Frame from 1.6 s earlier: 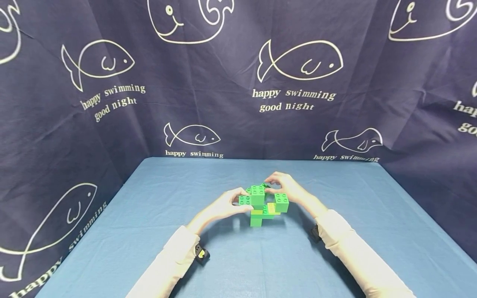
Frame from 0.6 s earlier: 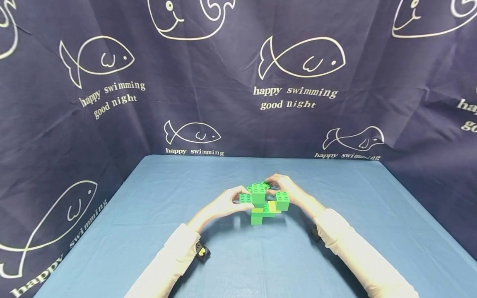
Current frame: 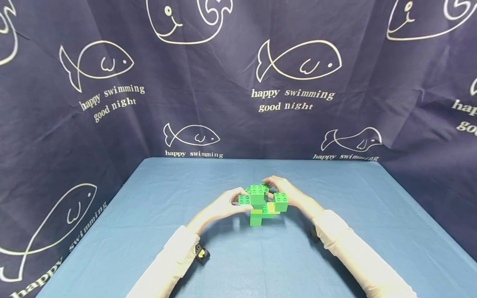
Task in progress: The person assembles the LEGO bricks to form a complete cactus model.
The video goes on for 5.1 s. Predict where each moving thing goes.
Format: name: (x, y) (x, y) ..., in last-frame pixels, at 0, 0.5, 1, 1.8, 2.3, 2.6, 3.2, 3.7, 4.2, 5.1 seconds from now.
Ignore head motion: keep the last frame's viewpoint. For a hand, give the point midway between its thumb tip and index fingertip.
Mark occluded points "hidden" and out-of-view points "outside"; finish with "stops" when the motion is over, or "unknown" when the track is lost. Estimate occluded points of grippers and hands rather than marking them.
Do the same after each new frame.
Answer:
green square LEGO brick: (265, 189) (265, 189) (265, 190) (267, 189) (269, 185) (271, 183) (272, 181) (271, 178) (271, 174) (265, 176)
right hand: (269, 188) (269, 192) (269, 193) (271, 189) (274, 184) (275, 183) (276, 180) (276, 175) (276, 173) (270, 175)

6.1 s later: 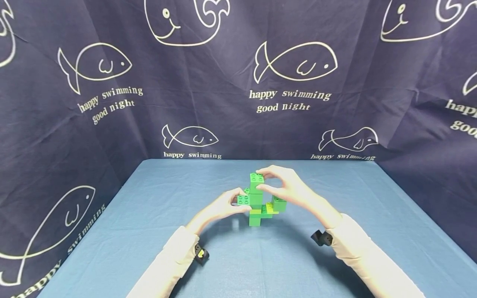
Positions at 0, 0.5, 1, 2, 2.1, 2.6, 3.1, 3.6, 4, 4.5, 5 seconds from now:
left hand: (253, 206) (253, 206) (253, 206) (252, 207) (253, 206) (253, 205) (250, 201) (247, 186) (249, 184) (252, 187) (252, 191)
right hand: (262, 183) (261, 183) (261, 183) (259, 190) stops

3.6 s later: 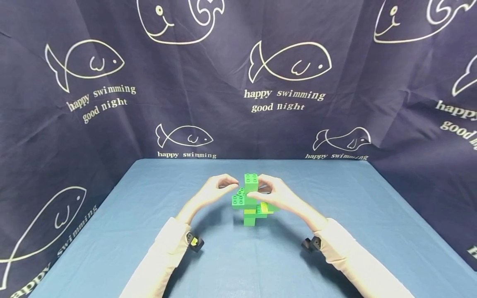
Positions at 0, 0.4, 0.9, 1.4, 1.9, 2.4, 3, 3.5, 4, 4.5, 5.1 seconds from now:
green square LEGO brick: (241, 191) (241, 191) (241, 191) (241, 191) (240, 192) (238, 193) (236, 194) (233, 192) (233, 192) (233, 188) (230, 186)
left hand: (242, 186) (244, 184) (247, 186) (247, 191) (242, 193) (241, 196) (240, 197) (237, 192) (237, 192) (237, 186) (234, 184)

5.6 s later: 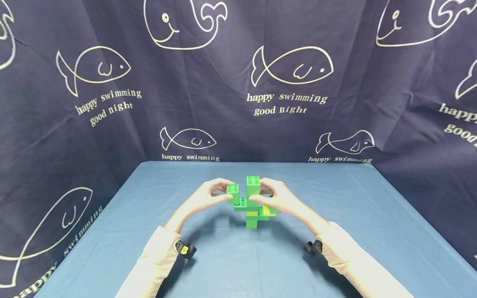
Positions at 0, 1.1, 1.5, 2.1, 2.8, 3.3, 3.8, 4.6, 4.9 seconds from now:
green square LEGO brick: (253, 185) (253, 185) (253, 185) (253, 185) (253, 185) (253, 182) (252, 176) stops
right hand: (256, 196) (256, 196) (256, 196) (256, 195) (256, 196) (261, 192) (276, 200) stops

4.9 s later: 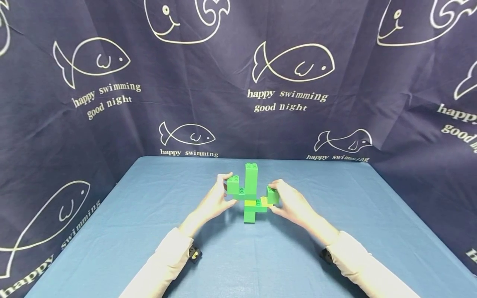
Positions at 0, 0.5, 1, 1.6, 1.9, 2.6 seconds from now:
green square LEGO brick: (251, 171) (252, 168) (250, 170) (248, 177) (248, 180) (249, 183)

